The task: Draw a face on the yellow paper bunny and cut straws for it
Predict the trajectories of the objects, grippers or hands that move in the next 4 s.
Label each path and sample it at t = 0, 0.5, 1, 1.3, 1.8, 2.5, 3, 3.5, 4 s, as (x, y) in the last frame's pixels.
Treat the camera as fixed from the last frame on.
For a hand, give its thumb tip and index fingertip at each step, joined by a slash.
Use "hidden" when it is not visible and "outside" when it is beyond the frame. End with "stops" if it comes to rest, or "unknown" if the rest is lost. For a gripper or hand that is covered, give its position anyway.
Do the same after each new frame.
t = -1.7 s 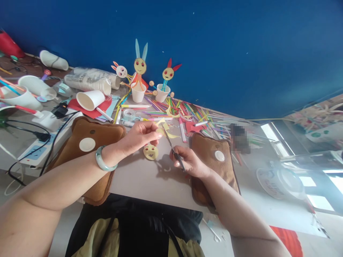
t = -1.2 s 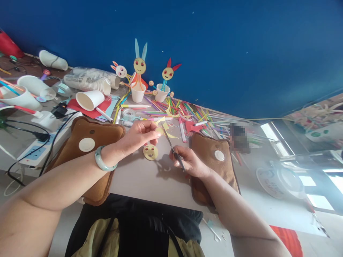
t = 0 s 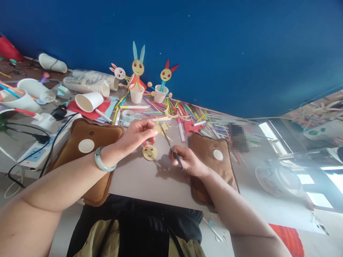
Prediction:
black-handled scissors: (172, 149) (172, 148) (168, 146) (167, 143) (170, 142) (169, 142) (170, 141) (171, 140) (177, 136)
yellow paper scrap: (163, 133) (161, 142) stops
small yellow paper circle: (158, 129) (157, 128) (155, 126) (146, 103) (131, 129) hidden hidden hidden hidden
left hand: (158, 131)/(153, 135) (157, 130)/(153, 133) (158, 126)/(154, 128) (150, 104)/(144, 110) (132, 131)/(127, 131) (126, 129)/(120, 125) (127, 126)/(128, 123) (151, 129)/(152, 125) (164, 135)/(161, 127)
right hand: (171, 161)/(176, 160) (171, 159)/(174, 159) (165, 153)/(168, 151) (166, 149)/(169, 151) (168, 145)/(172, 148) (167, 146)/(174, 151) (167, 146)/(175, 151) (168, 145)/(175, 149) (174, 141)/(180, 146)

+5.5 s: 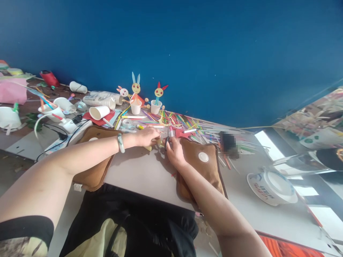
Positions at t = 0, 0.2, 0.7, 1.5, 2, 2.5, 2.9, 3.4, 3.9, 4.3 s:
yellow paper scrap: (152, 144) (154, 148) (144, 143) (148, 131) (150, 132) (152, 132) (151, 130) (147, 121) stops
left hand: (156, 142)/(154, 143) (152, 148)/(150, 150) (150, 156)/(148, 154) (157, 137)/(156, 139) (158, 146)/(160, 144) (158, 143)/(157, 143) (157, 139)/(155, 140) (154, 129)/(153, 132) stops
right hand: (165, 140)/(167, 145) (165, 140)/(166, 144) (165, 141)/(164, 144) (157, 147)/(163, 147) (160, 143)/(166, 145) (158, 144)/(166, 147) (162, 142)/(167, 145) (159, 144)/(165, 148) (156, 143)/(162, 150) (156, 144)/(162, 150)

